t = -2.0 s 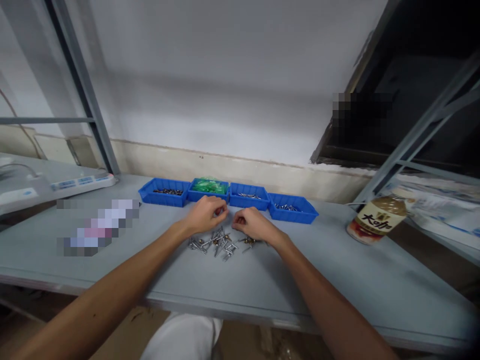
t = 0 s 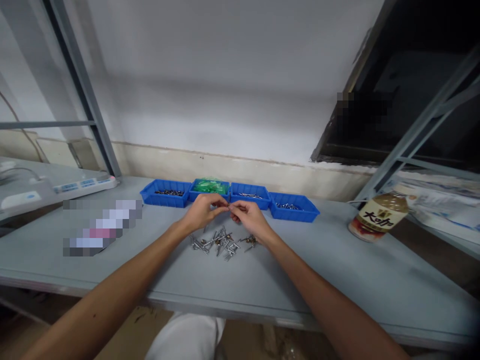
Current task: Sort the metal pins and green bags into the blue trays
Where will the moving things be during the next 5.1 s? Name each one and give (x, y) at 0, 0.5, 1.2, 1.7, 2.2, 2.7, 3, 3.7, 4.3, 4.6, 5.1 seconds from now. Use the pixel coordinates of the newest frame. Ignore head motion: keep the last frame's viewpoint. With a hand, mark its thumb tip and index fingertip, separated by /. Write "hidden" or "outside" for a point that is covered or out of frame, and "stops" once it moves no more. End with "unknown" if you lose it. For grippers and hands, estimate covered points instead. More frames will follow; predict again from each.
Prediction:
small brass fitting: hidden hidden (227, 232) (230, 207) (231, 206) (231, 206) (231, 207) hidden hidden hidden hidden
left hand: (229, 210)/(229, 209) (229, 210)/(228, 208) (209, 191)/(208, 189) (231, 212)/(231, 204) (230, 208)/(231, 206) (231, 208)/(231, 206) (230, 208)/(230, 208) (192, 183)/(192, 184) (221, 204)/(222, 206) (225, 217)/(228, 217) (224, 210)/(225, 217)
right hand: (229, 207)/(228, 212) (228, 208)/(228, 212) (231, 234)/(227, 236) (231, 205)/(231, 207) (231, 207)/(233, 205) (231, 207)/(233, 205) (231, 208)/(234, 204) (259, 227)/(243, 226) (249, 225)/(240, 227) (232, 214)/(227, 214) (226, 208)/(227, 207)

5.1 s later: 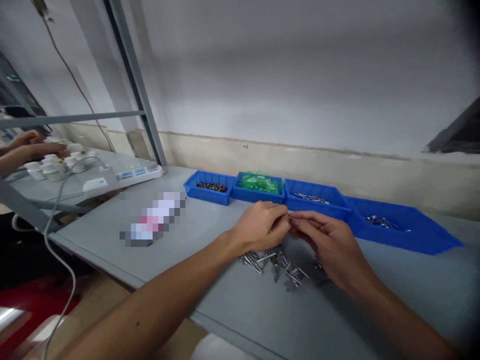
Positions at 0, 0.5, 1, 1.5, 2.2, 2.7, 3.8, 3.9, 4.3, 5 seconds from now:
small brass fitting: hidden hidden hidden hidden hidden (359, 245) (293, 226) (289, 223) (293, 235) (298, 229)
left hand: (285, 219)/(285, 229) (288, 223)/(289, 238) (296, 219)/(288, 235) (260, 193)/(247, 204) (268, 213)/(257, 220) (267, 221)/(260, 225) (281, 234)/(280, 230) (284, 233)/(286, 225) (295, 232)/(292, 237) (300, 234)/(293, 232)
right hand: (292, 219)/(290, 216) (294, 223)/(291, 221) (293, 218)/(293, 222) (295, 227)/(293, 228) (324, 210)/(321, 212) (382, 250)/(360, 242) (295, 234)/(296, 226) (292, 232)/(294, 223) (293, 241)/(298, 237) (302, 231)/(300, 232)

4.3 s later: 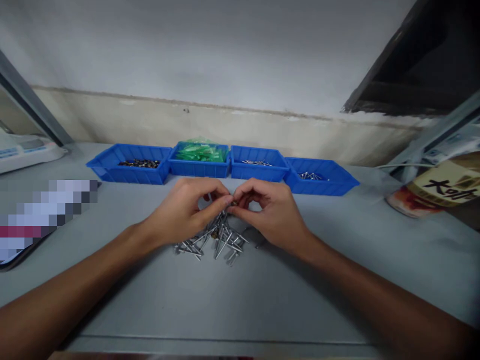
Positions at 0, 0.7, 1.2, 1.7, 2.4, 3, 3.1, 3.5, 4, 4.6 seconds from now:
left hand: (229, 200)/(228, 206) (232, 200)/(226, 199) (234, 200)/(235, 200) (234, 204)/(232, 203) (226, 196)/(227, 200) (143, 137)/(145, 132) (162, 148)/(165, 142) (216, 205)/(221, 205) (219, 210)/(219, 213) (229, 207)/(228, 203)
right hand: (227, 210)/(233, 205) (235, 197)/(234, 198) (233, 200)/(235, 199) (232, 199)/(235, 199) (232, 200)/(236, 198) (234, 204)/(232, 202) (233, 206)/(229, 204) (229, 217)/(218, 213) (232, 212)/(224, 217) (231, 200)/(232, 201)

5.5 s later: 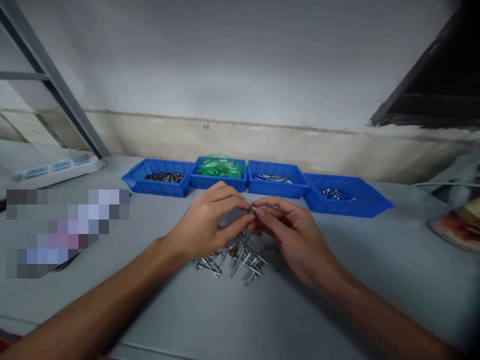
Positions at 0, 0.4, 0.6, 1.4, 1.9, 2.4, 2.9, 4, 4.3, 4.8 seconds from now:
silver metal pin: (253, 209) (243, 211) (242, 211) hidden hidden hidden hidden hidden hidden hidden
silver metal pin: hidden hidden hidden hidden hidden hidden hidden hidden (272, 208) (299, 177)
left hand: (250, 219)/(252, 216) (182, 160)/(176, 164) (170, 158)/(163, 165) (249, 225)/(253, 213) (254, 218)/(254, 217) (252, 221)/(253, 220) (203, 172)/(202, 172) (225, 198)/(209, 212) (228, 206)/(220, 207) (233, 215)/(236, 207)
right hand: (255, 212)/(252, 208) (258, 220)/(252, 220) (260, 235)/(250, 233) (255, 222)/(256, 218) (257, 219)/(255, 213) (255, 221)/(259, 220) (257, 223)/(247, 222) (284, 235)/(279, 241) (272, 221)/(272, 224) (303, 179)/(294, 189)

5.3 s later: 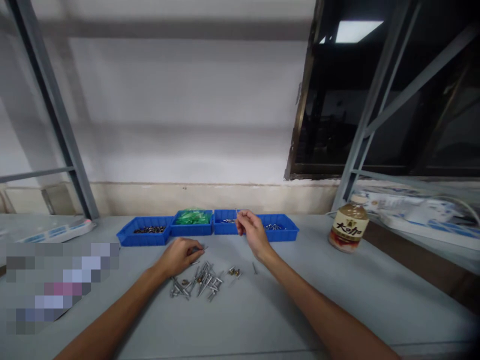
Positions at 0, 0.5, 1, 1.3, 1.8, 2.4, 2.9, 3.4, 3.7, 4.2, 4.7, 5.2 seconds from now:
silver metal pin: (239, 214) (275, 213) hidden hidden hidden hidden hidden hidden hidden hidden hidden hidden
silver metal pin: hidden hidden hidden (225, 224) (205, 232) (210, 236) (212, 237) (215, 238) (250, 216) hidden hidden hidden
short silver metal pin: (254, 268) (254, 268) (254, 268) (254, 268) (254, 268) (254, 268) (254, 268) (254, 268) (254, 268) (254, 268) (252, 270) (231, 241)
left hand: (203, 252)/(202, 255) (195, 248)/(197, 250) (189, 239)/(191, 240) (188, 238)/(191, 239) (199, 238)/(203, 238) (205, 240)/(209, 239) (206, 242)/(209, 242) (200, 244)/(199, 244) (181, 241)/(176, 248) (177, 257)/(178, 256) (155, 280)/(167, 267) (167, 263)/(172, 263)
right hand: (239, 215)/(240, 221) (277, 210)/(277, 214) (252, 216)/(249, 220) (232, 226)/(230, 229) (207, 236)/(204, 231) (213, 237)/(211, 238) (214, 240)/(214, 239) (218, 239)/(218, 239) (251, 218)/(249, 218) (260, 226)/(260, 227) (253, 269)/(260, 273) (229, 240)/(231, 245)

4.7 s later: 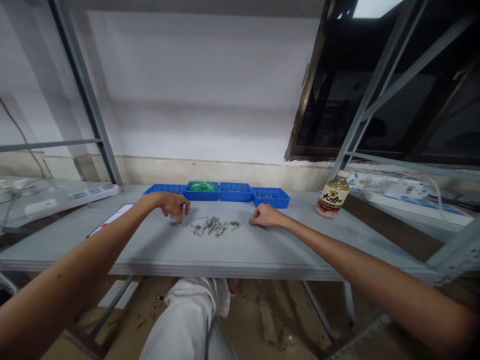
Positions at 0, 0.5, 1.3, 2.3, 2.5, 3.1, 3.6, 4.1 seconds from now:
short silver metal pin: (251, 222) (235, 201) (233, 197) (234, 196) (233, 196) (235, 195) (259, 180) hidden
left hand: (179, 222)/(186, 217) (185, 215)/(189, 215) (202, 202)/(198, 199) (194, 205)/(195, 207) (195, 203)/(196, 206) (195, 204)/(195, 206) (193, 202)/(192, 204) (197, 200)/(195, 202)
right hand: (252, 222)/(257, 224) (233, 201)/(235, 205) (232, 197)/(234, 198) (234, 196)/(234, 198) (234, 195)/(234, 197) (234, 196)/(236, 199) (259, 184)/(256, 184) (278, 212)/(278, 210)

